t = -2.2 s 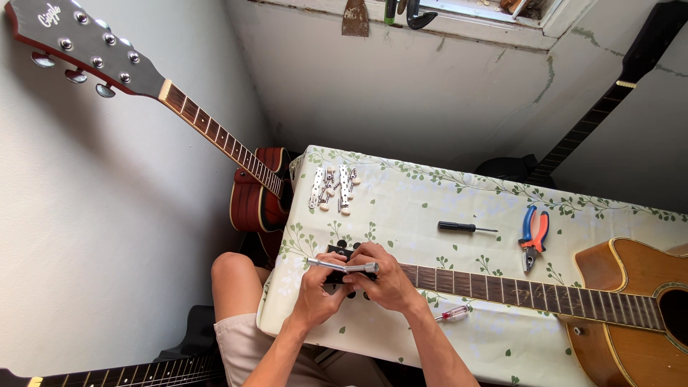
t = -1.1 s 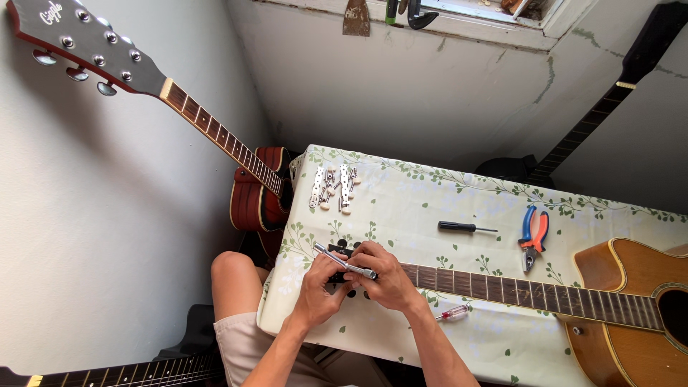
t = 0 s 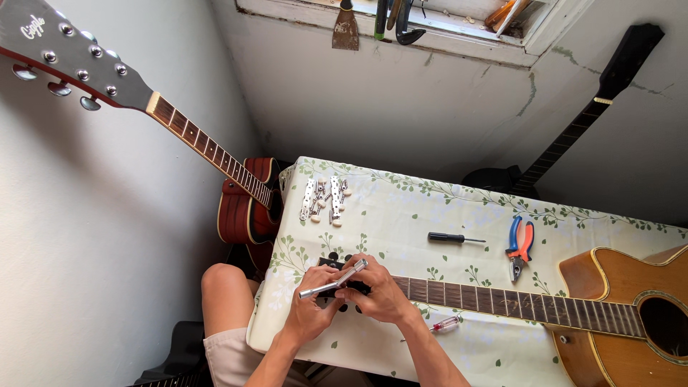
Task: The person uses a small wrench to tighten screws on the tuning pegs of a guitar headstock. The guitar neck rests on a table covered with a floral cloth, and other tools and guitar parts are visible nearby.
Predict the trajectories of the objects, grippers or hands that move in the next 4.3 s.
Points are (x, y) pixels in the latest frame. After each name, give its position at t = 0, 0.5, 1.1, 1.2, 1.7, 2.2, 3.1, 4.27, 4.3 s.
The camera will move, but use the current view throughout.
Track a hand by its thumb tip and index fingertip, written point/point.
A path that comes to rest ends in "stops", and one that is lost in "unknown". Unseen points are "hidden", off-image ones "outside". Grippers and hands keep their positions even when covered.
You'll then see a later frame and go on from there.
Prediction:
right hand: (338, 293)/(331, 280) (337, 290)/(342, 286) (337, 291)/(336, 285) (338, 289)/(338, 288) (343, 285)/(344, 285) stops

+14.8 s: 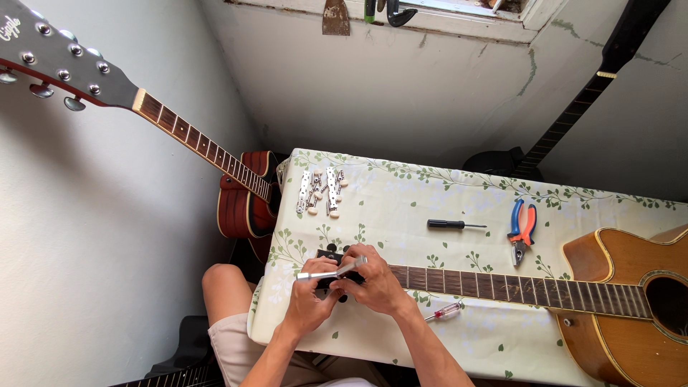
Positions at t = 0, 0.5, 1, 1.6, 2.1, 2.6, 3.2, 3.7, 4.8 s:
right hand: (333, 282)/(348, 276) (333, 279)/(339, 275) (334, 283)/(333, 275) (342, 277)/(337, 276) (334, 282)/(332, 270) (334, 281)/(346, 277) (337, 277)/(345, 274) (333, 281)/(339, 275) (334, 281)/(340, 277)

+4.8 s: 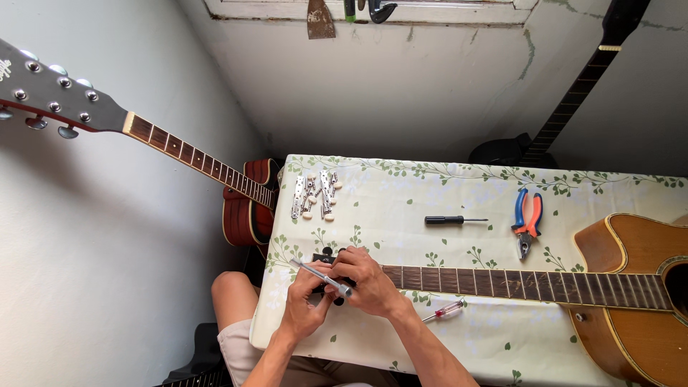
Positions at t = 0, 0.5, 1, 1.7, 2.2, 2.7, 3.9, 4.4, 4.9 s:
silver Y-shaped socket wrench: (325, 278) (325, 277) (326, 275) (323, 279) (321, 278) (322, 277) (323, 278) (325, 277) (348, 244)
left hand: (334, 288)/(340, 281) (335, 288)/(340, 271) (329, 287)/(338, 287) (326, 286)/(333, 276) (332, 285)/(331, 273) (336, 282)/(332, 279) (328, 284)/(331, 274) (334, 291)/(330, 278) (319, 281)/(329, 277)
right hand: (324, 286)/(330, 282) (327, 282)/(328, 280) (325, 281)/(331, 281) (331, 279)/(324, 279) (319, 281)/(323, 277) (320, 285)/(324, 279) (321, 282)/(325, 284) (321, 282)/(330, 277) (348, 255)/(346, 250)

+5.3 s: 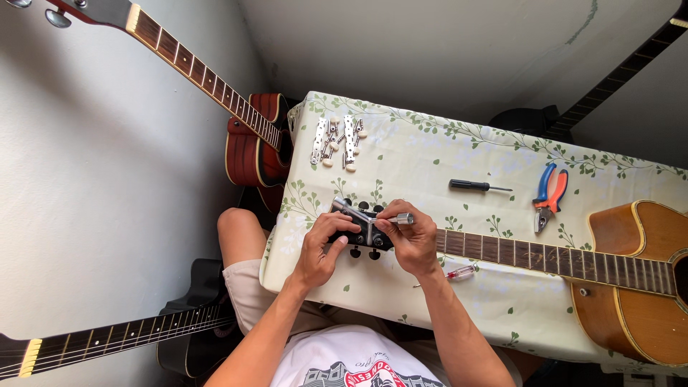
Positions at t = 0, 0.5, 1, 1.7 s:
silver Y-shaped socket wrench: (370, 219) (364, 227) (357, 234) (367, 224)
left hand: (344, 235)/(357, 229) (344, 234)/(354, 234) (364, 245)/(356, 238) (356, 240)/(354, 232)
right hand: (377, 218)/(379, 219) (371, 223)/(370, 225) (359, 229)/(361, 232) (378, 218)/(367, 223)

